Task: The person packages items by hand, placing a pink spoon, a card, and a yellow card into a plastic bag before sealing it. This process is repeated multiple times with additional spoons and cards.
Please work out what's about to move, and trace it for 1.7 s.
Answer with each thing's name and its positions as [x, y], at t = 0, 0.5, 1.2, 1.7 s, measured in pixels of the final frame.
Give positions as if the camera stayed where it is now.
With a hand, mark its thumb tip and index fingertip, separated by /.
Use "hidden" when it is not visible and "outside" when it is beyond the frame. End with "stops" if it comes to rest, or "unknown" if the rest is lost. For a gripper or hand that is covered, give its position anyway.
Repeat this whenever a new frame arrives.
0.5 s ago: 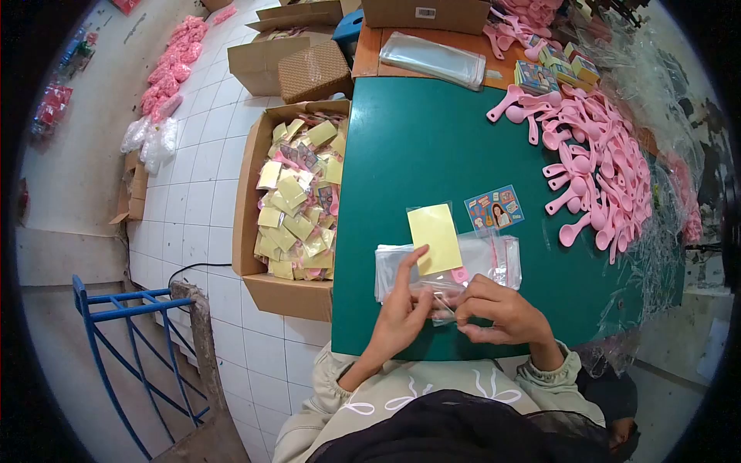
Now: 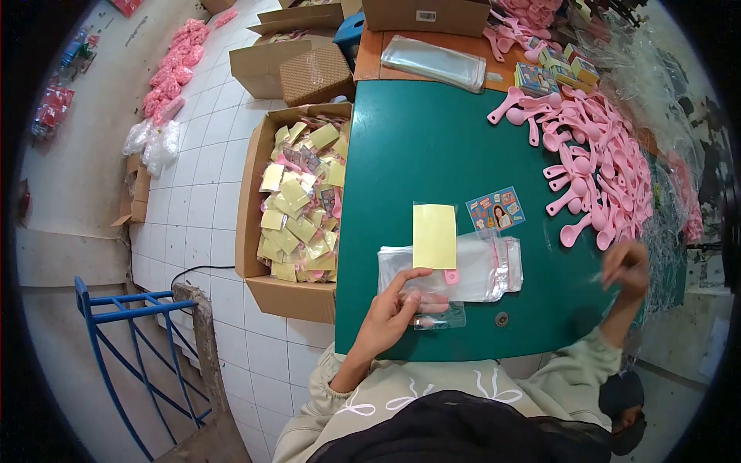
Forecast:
left hand: [419, 294]/[431, 273] [411, 313]/[429, 297] [427, 314]/[419, 307] [424, 317]/[421, 293]
right hand: [617, 275]/[613, 268] [459, 309]/[462, 294] [457, 298]/[463, 294] [455, 297]/[458, 281]

